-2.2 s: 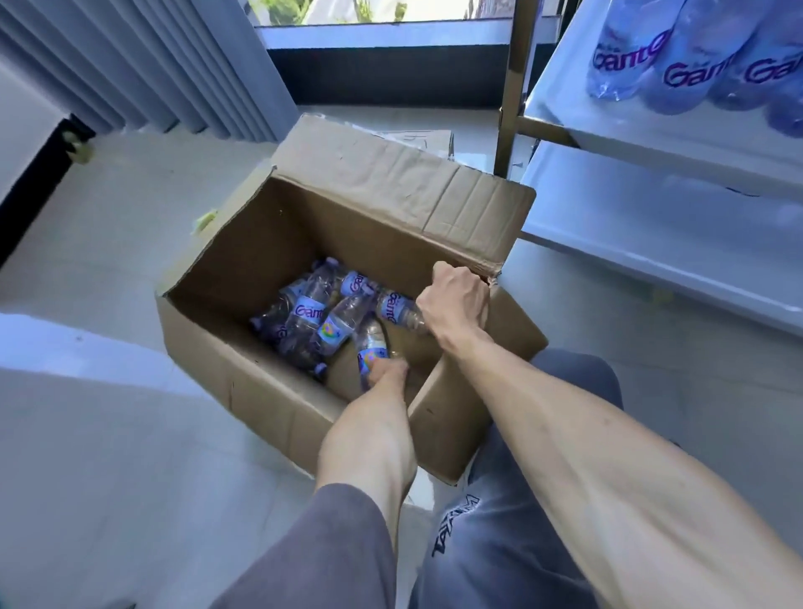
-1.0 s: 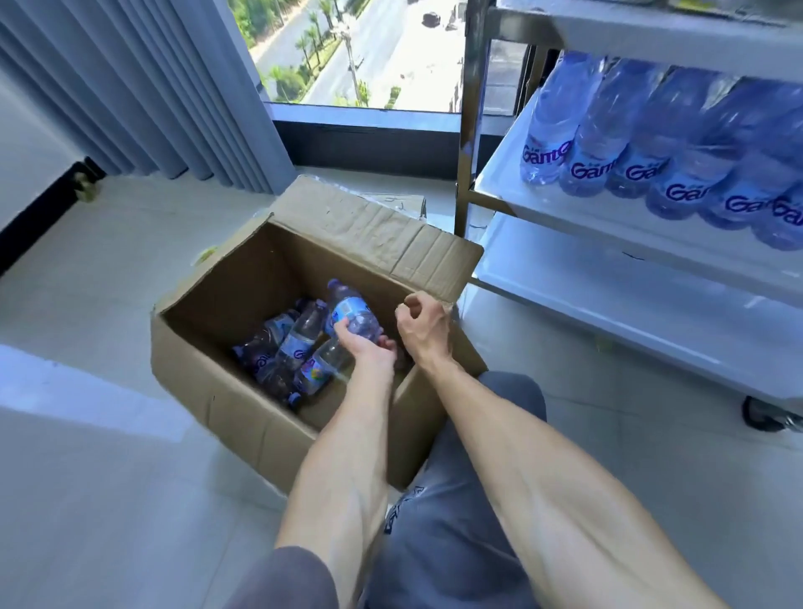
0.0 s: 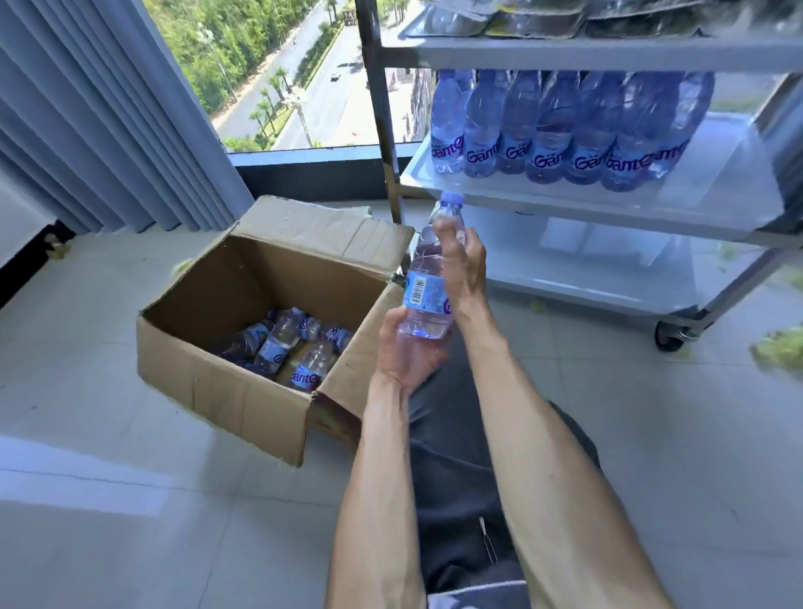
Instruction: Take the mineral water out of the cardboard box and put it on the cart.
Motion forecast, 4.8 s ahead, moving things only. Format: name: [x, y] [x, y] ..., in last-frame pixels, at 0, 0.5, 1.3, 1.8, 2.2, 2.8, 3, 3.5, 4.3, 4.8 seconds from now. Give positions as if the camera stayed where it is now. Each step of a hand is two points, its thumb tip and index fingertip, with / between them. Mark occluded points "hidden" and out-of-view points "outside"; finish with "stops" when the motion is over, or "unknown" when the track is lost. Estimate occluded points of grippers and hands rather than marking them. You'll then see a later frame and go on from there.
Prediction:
Ganten water bottle: [433, 269] [519, 296] [580, 243] [685, 156] [688, 140] [685, 144] stops
Ganten water bottle: [312, 365] [312, 365] [312, 365] [312, 365] [312, 365] [312, 365] [312, 365] [312, 365] [312, 365] [307, 382]
left hand: [416, 302]/[447, 296] [500, 312]/[520, 318] [558, 281]/[542, 270] [588, 183]/[551, 168] [607, 172]/[541, 160] [604, 181]/[544, 160] [605, 182]/[544, 160] [553, 188]/[546, 168] [328, 318]/[325, 318] [331, 333]/[313, 340]
right hand: [439, 217]/[437, 236] [507, 248]/[530, 259] [548, 238]/[603, 237] [651, 167]/[699, 155] [655, 157]/[720, 138] [665, 153]/[715, 139] [666, 146]/[710, 137] [623, 221]/[640, 201] [358, 289]/[351, 285] [361, 294]/[359, 291]

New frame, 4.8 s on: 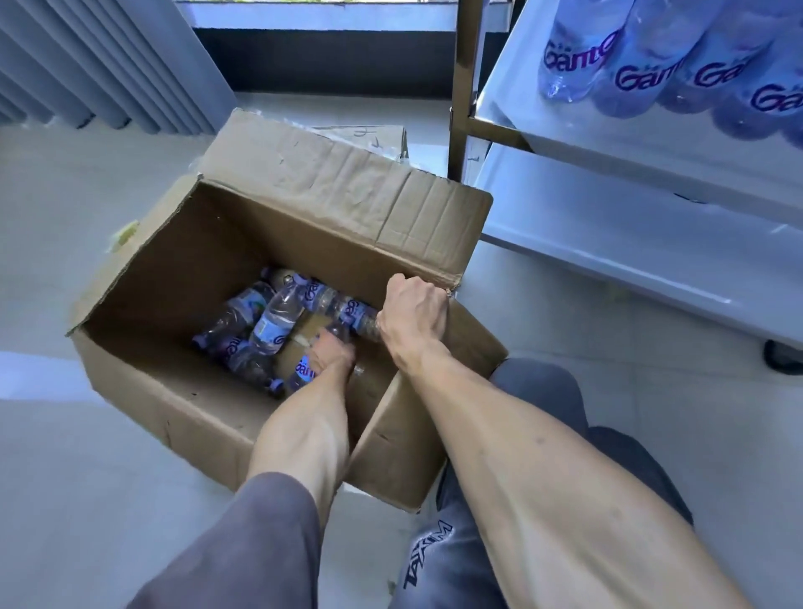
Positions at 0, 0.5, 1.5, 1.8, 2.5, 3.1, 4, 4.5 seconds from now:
Ganten water bottle: [315, 359] [327, 362] [431, 262] [543, 294] [733, 467] [765, 495] outside outside
left hand: [349, 331]/[324, 335] [344, 349]/[325, 345] [441, 289]/[395, 247] [566, 323]/[539, 282] [676, 482]/[772, 556] [671, 492]/[718, 507] outside outside
right hand: [399, 303]/[395, 296] [399, 293]/[396, 290] [471, 185]/[446, 216] [600, 219]/[585, 250] outside outside outside outside

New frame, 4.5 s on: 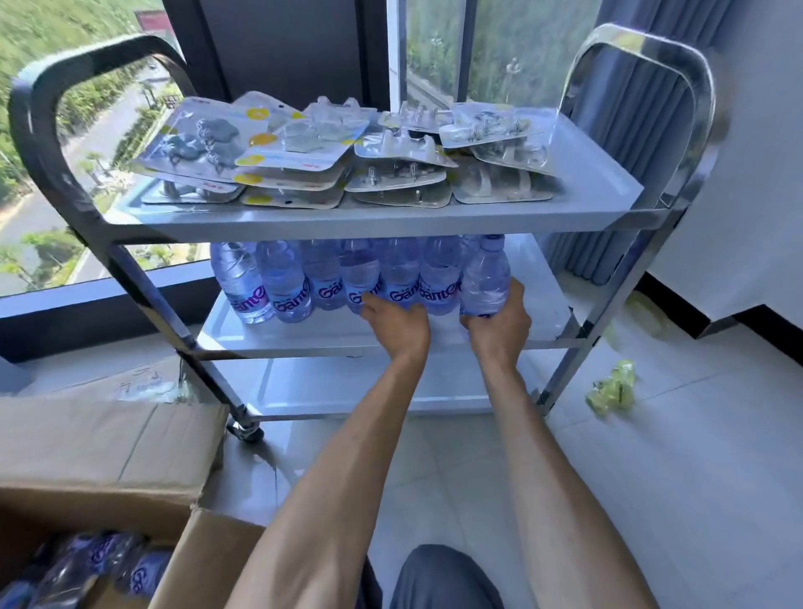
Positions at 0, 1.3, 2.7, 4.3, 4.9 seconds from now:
Ganten water bottle: [484, 279] [480, 264] [459, 280] stops
Ganten water bottle: [147, 571] hidden hidden [137, 576] [123, 569]
left hand: [414, 304]/[374, 292] [437, 307]/[368, 287] [104, 493]/[108, 476] [153, 577]/outside [77, 561]/[44, 545]
right hand: [466, 314]/[491, 288] [463, 292]/[493, 273] [187, 445]/[175, 439] [123, 515]/[133, 517] [132, 536]/[128, 518]

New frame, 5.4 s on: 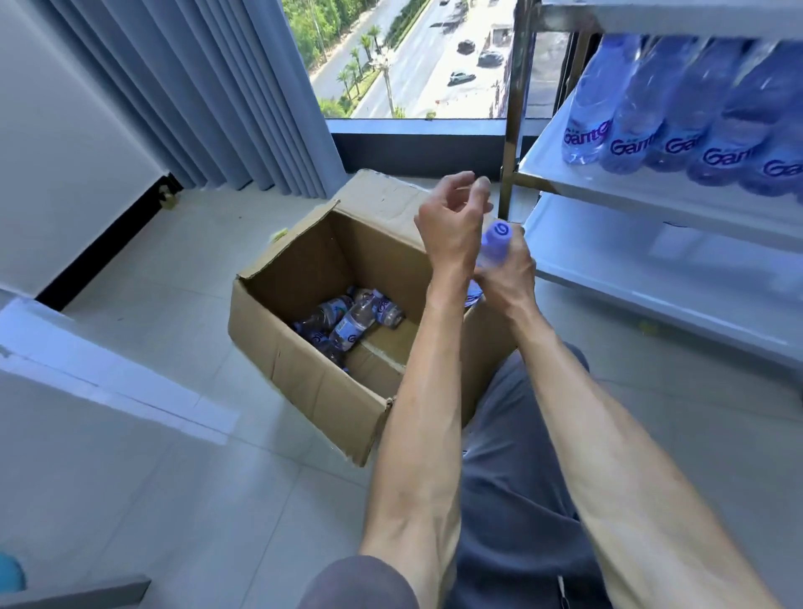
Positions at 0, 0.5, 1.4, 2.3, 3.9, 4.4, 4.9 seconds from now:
Ganten water bottle: [487, 261] [617, 300] [704, 349] outside outside outside outside
left hand: [483, 185]/[480, 181] [570, 301]/[605, 332] [680, 389]/[674, 384] outside/[745, 159] outside/[781, 147] unknown
right hand: [456, 256]/[489, 234] [655, 261]/[659, 238] [723, 285]/[739, 294] outside outside unknown

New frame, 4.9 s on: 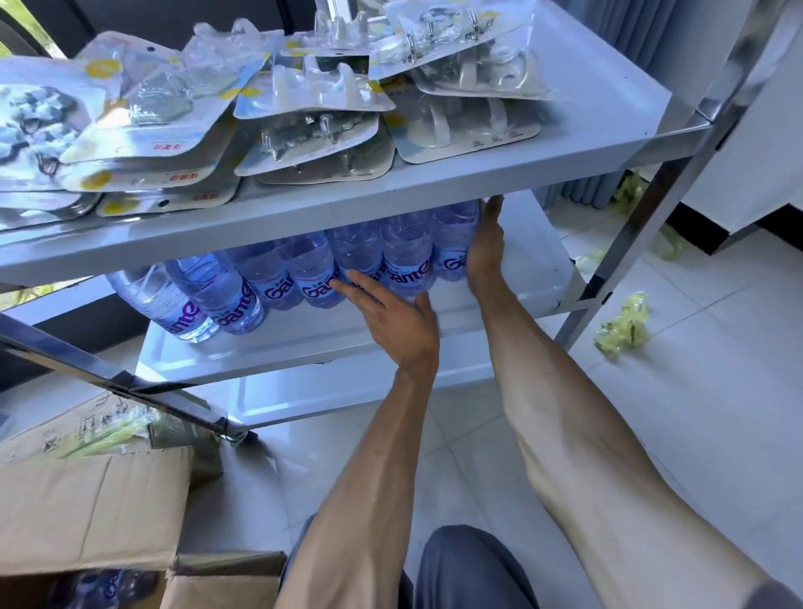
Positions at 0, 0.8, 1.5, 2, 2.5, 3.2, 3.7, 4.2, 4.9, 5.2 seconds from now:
Ganten water bottle: outside outside outside outside outside outside outside outside [103, 577] [173, 569]
left hand: [423, 288]/[345, 274] [202, 412]/[207, 385] outside unknown
right hand: [485, 201]/[467, 214] [347, 386]/[348, 364] outside unknown

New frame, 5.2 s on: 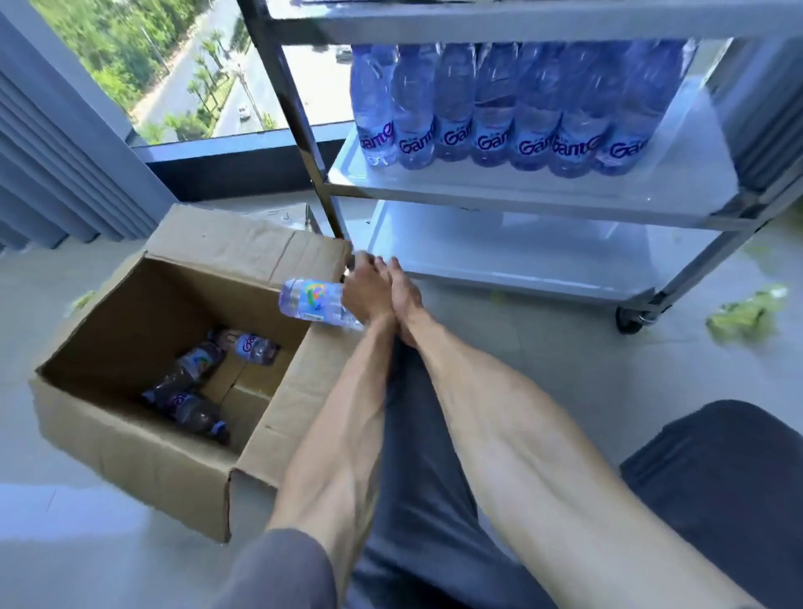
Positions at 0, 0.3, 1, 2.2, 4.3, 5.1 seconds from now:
Ganten water bottle: [329, 304] [324, 295] [444, 255] [627, 324] [654, 178] [683, 122]
left hand: [374, 256]/[372, 262] [353, 252]/[359, 248] [406, 252]/[418, 268] [597, 322]/[630, 336] [564, 202]/[570, 197] [610, 140]/[522, 137]
right hand: [388, 261]/[371, 278] [364, 292]/[366, 288] [475, 195]/[491, 203] [704, 239]/[706, 271] [639, 189]/[708, 163] [661, 142]/[731, 113]

